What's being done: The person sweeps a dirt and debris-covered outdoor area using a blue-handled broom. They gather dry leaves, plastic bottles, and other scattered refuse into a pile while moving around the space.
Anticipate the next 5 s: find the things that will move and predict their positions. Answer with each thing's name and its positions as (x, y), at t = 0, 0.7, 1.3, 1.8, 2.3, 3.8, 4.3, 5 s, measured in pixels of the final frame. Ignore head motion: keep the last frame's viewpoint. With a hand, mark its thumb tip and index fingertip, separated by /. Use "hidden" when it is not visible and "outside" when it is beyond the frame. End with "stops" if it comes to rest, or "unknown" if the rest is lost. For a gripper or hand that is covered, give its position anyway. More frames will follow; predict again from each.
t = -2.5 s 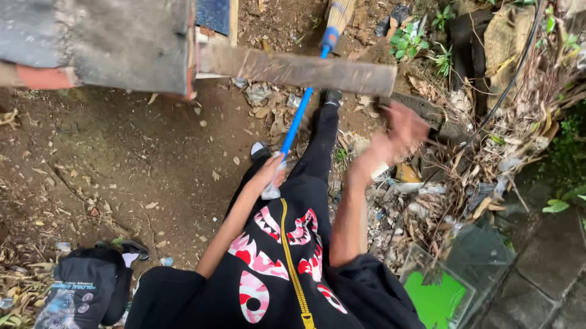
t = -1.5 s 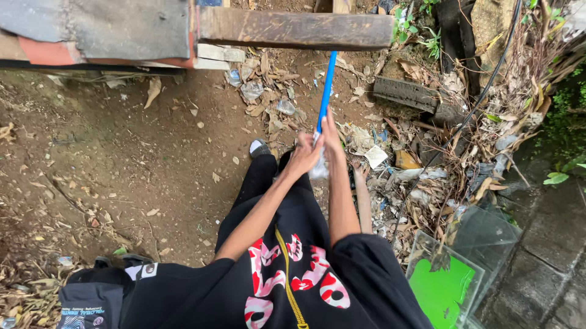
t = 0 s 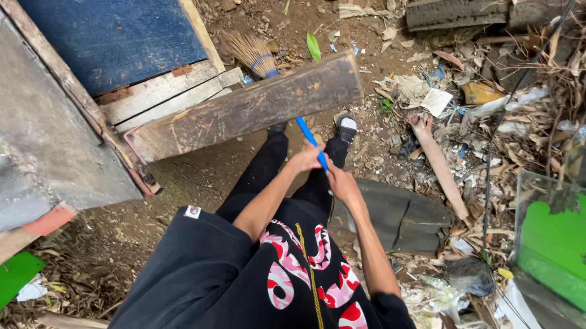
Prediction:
blue-handled straw broom: (295, 111) (278, 146) (295, 146) (295, 161) (258, 119) (290, 139) (297, 126) (291, 80)
left hand: (328, 140)/(320, 138) (285, 160)/(276, 163) (301, 174)/(292, 175) (296, 180)/(283, 181) (263, 123)/(253, 123) (287, 163)/(270, 145) (297, 138)/(285, 127) (287, 95)/(280, 92)
right hand: (327, 173)/(325, 160) (286, 218)/(283, 204) (313, 244)/(309, 226) (299, 233)/(295, 220) (271, 172)/(267, 160) (284, 214)/(276, 230) (277, 165)/(269, 174) (286, 132)/(285, 125)

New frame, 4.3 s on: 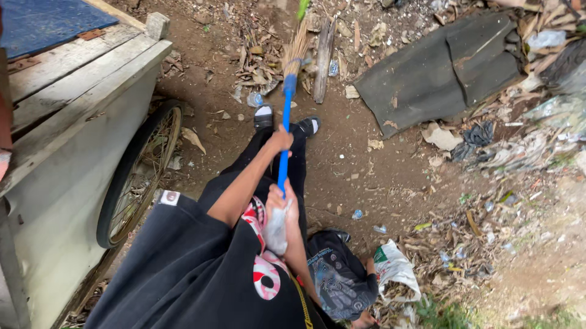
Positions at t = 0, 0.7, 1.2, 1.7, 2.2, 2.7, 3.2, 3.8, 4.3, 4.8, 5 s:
blue-handled straw broom: (286, 123) (252, 83) (297, 135) (255, 112) (284, 146) (316, 145) (341, 158) (347, 179) (333, 169) (375, 186) (377, 183)
clear plastic cup: (255, 99) (255, 99) (255, 99) (255, 99) (255, 99) (315, 118) (359, 133) (357, 142) (356, 148) (356, 148) (364, 147)
left hand: (295, 128)/(279, 121) (261, 92)/(253, 91) (302, 148)/(290, 144) (264, 116)/(254, 116) (293, 159)/(280, 150) (321, 154)/(307, 151) (339, 168)/(331, 166) (346, 185)/(338, 184) (335, 169)/(328, 169) (373, 192)/(365, 193) (370, 192)/(364, 192)
right hand: (287, 179)/(283, 195) (276, 146)/(271, 140) (309, 204)/(305, 202) (276, 168)/(270, 161) (304, 223)/(297, 211) (329, 207)/(327, 218) (354, 225)/(347, 213) (351, 238)/(349, 224) (353, 220)/(346, 209) (394, 242)/(386, 229) (406, 246)/(396, 232)

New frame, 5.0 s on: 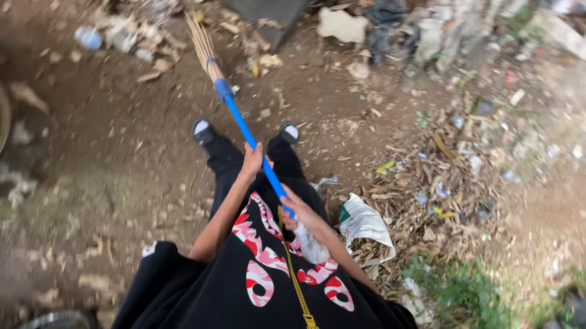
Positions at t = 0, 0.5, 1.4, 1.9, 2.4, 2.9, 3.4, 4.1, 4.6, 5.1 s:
blue-handled straw broom: (245, 131) (275, 147) (271, 128) (241, 125) (287, 151) (264, 115) (282, 151) (309, 148) (288, 135) (325, 159)
clear plastic cup: (225, 90) (243, 76) (314, 106) (314, 106) (314, 106) (314, 106) (314, 106) (314, 106) (314, 106) (319, 116)
left hand: (259, 143)/(255, 146) (291, 148)/(285, 153) (281, 137)/(267, 133) (258, 130)/(249, 131) (301, 153)/(281, 149) (281, 121)/(266, 117) (296, 153)/(277, 147) (318, 154)/(299, 145) (300, 133)/(291, 133) (335, 163)/(325, 164)
right hand: (282, 199)/(278, 185) (302, 198)/(301, 185) (290, 179)/(285, 172) (281, 177)/(274, 167) (309, 199)/(309, 212) (293, 166)/(293, 179) (307, 204)/(300, 193) (331, 200)/(325, 191) (317, 173)/(311, 163) (354, 212)/(349, 200)

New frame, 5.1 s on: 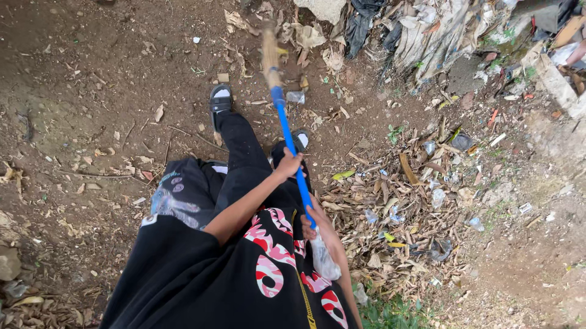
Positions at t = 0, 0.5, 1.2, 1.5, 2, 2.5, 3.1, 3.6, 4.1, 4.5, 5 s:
blue-handled straw broom: (290, 144) (279, 141) (250, 111) (293, 140) (275, 142) (331, 184) (247, 103) (295, 149) (266, 132) (314, 166) (296, 110)
clear plastic cup: (295, 97) (329, 123) stops
left hand: (302, 152)/(293, 150) (291, 147)/(278, 146) (261, 117)/(251, 117) (303, 145)/(289, 140) (286, 150)/(275, 147) (338, 195)/(320, 179) (256, 107)/(252, 104) (306, 165)/(294, 155) (277, 142)/(269, 139) (316, 181)/(303, 166) (299, 121)/(293, 118)
right hand: (307, 208)/(305, 193) (296, 190)/(292, 180) (276, 164)/(270, 154) (310, 189)/(304, 178) (301, 199)/(296, 186) (338, 238)/(336, 224) (273, 146)/(267, 139) (307, 205)/(305, 190) (276, 180)/(274, 168) (312, 220)/(313, 205) (300, 162)/(296, 152)

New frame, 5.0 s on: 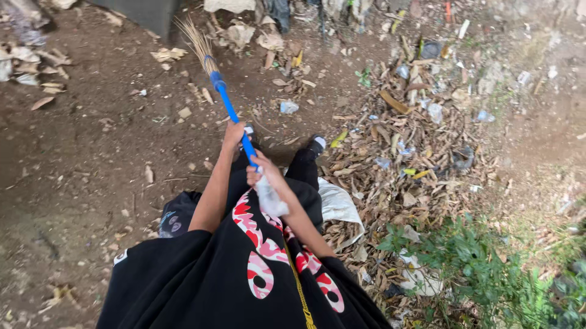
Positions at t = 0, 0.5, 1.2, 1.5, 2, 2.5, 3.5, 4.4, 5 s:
blue-handled straw broom: (233, 117) (298, 143) (320, 158) (290, 148) (345, 166) (306, 149) (307, 152) (295, 119) (362, 165)
clear plastic cup: (288, 107) (288, 107) (296, 97) (286, 106) (286, 106) (286, 106) (316, 124) (339, 124) (339, 124)
left hand: (247, 124)/(241, 125) (310, 155)/(303, 153) (330, 162)/(321, 164) (302, 155)/(295, 156) (361, 175)/(352, 177) (314, 156)/(304, 153) (319, 162)/(305, 157) (304, 130)/(292, 127) (363, 177)/(348, 163)
right hand: (254, 163)/(250, 155) (328, 196)/(324, 181) (348, 199)/(342, 186) (327, 191)/(318, 180) (351, 202)/(347, 196) (337, 189)/(330, 181) (334, 187)/(330, 188) (331, 163)/(322, 153) (377, 207)/(369, 203)

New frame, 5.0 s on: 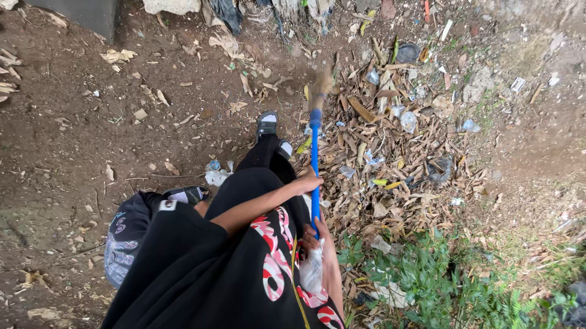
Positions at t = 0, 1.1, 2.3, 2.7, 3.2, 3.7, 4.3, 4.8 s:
blue-handled straw broom: (315, 169) (320, 171) (322, 127) (345, 178) (298, 173) (320, 177) (349, 157) (287, 152)
clear plastic cup: (316, 120) (316, 120) (316, 120) (316, 120) (316, 120) (329, 108) (335, 102) (335, 102)
left hand: (322, 180)/(310, 165) (325, 183)/(313, 171) (326, 139)/(316, 126) (349, 189)/(337, 173) (307, 178)/(294, 171) (331, 191)/(313, 178) (352, 166)/(342, 152) (302, 158)/(290, 152)
right hand: (316, 218)/(311, 212) (336, 224)/(331, 210) (331, 171)/(328, 162) (356, 234)/(351, 221) (314, 212)/(309, 201) (336, 233)/(332, 219) (344, 201)/(344, 189) (314, 198)/(307, 187)

